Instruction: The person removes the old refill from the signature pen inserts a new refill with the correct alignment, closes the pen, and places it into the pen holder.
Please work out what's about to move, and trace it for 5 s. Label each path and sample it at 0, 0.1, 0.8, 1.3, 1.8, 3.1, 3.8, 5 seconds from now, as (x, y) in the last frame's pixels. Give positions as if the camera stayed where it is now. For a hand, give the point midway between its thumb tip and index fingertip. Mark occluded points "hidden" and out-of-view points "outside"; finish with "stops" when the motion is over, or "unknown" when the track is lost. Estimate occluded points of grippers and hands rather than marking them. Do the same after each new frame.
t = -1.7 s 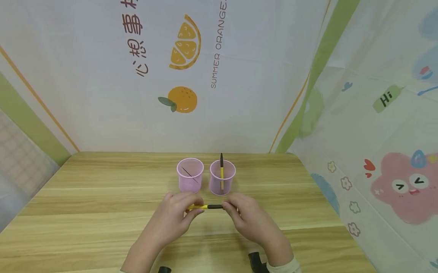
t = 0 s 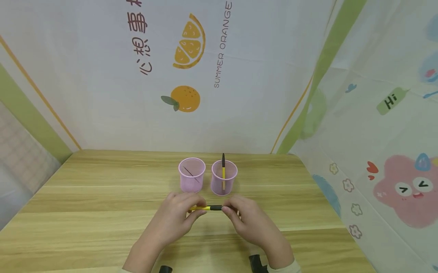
yellow and black pen: (209, 208) (208, 208) (206, 208) (205, 208) (206, 210) (235, 191) (235, 191) (238, 179)
left hand: (202, 211) (203, 211) (201, 211) (200, 211) (202, 213) (209, 184) (206, 209) (204, 207)
right hand: (219, 212) (219, 212) (217, 213) (216, 213) (215, 214) (240, 203) (240, 203) (246, 182)

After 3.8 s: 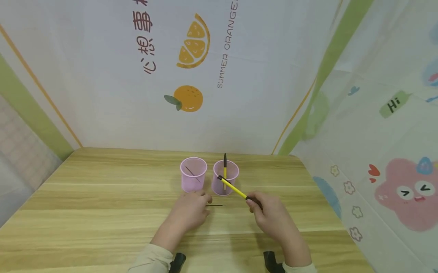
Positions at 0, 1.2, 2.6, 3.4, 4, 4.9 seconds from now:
yellow and black pen: (238, 191) (242, 179) (228, 169) (222, 170) (228, 171) (228, 171)
yellow pen barrel: (225, 174) (225, 174) (225, 174) (225, 174) (227, 175) (209, 172)
left hand: (207, 209) (206, 207) (206, 207) (206, 207) (207, 207) (203, 176)
right hand: (242, 203) (248, 182) (222, 159) (216, 163) (223, 162) (219, 160)

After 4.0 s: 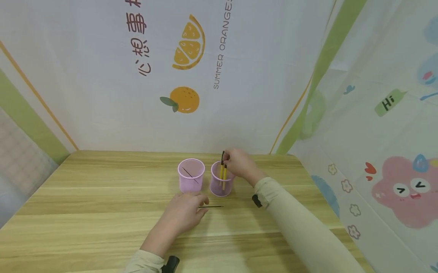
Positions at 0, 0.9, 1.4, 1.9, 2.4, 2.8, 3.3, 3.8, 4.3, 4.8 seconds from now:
yellow pen barrel: (224, 177) (204, 174) (207, 200) (205, 208) (208, 211) (211, 207) (207, 205) (204, 208) stops
black pen grip section: hidden (217, 163) (222, 195) (218, 210) (218, 212) (224, 209) (219, 206) (220, 209) stops
left hand: (205, 208) (200, 177) (198, 203) (196, 208) (199, 211) stops
right hand: (221, 163) (216, 162) (219, 197) (214, 216) (218, 219) (219, 216) (219, 209) (216, 213) stops

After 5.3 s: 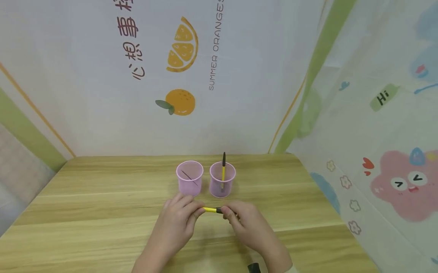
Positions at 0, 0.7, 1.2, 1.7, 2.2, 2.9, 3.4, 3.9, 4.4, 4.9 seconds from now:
yellow pen barrel: (208, 209) (206, 210) (205, 210) (202, 209) (202, 214) (185, 213) (184, 214) (182, 214) (173, 212) (173, 222)
black pen grip section: (220, 211) (219, 212) (219, 211) (216, 210) (219, 214) (223, 214) (223, 217) stops
left hand: (201, 211) (199, 212) (198, 212) (200, 212) (198, 217) (184, 215) (181, 217) (179, 216) (169, 217) (168, 225)

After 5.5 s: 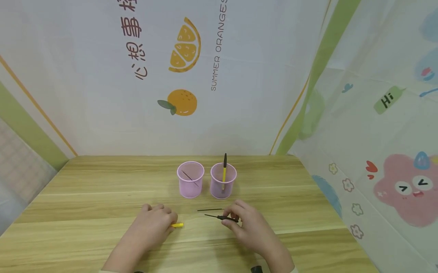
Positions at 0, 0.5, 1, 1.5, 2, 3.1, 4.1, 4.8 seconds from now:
yellow pen barrel: (176, 225) (177, 226) (178, 226) hidden hidden (155, 230) stops
black pen grip section: (227, 218) (227, 219) (228, 219) (228, 219) (225, 222) (220, 226) (224, 225) (228, 224)
thin black pen refill: (211, 216) (211, 216) (211, 216) (212, 217) (209, 220) hidden (209, 226) (210, 223)
left hand: (170, 229) (170, 229) (171, 229) (183, 223) (199, 221) (200, 228) (194, 227) (191, 225)
right hand: (220, 222) (220, 222) (220, 223) (220, 224) (218, 226) (213, 230) (216, 229) (221, 228)

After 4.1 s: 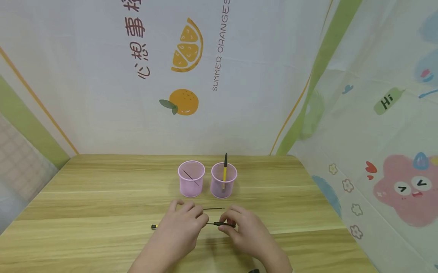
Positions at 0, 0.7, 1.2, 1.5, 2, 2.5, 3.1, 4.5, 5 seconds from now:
black pen grip section: (224, 224) (228, 223) (232, 220) stops
thin black pen refill: (210, 224) (211, 221) (213, 220) (213, 219) (208, 218) (212, 212) (215, 214) (211, 213) (211, 213)
left hand: (194, 225) (192, 223) (193, 222) (196, 223) (193, 222) (199, 214) (201, 214) (200, 182) (192, 176)
right hand: (217, 227) (221, 227) (225, 224) stops

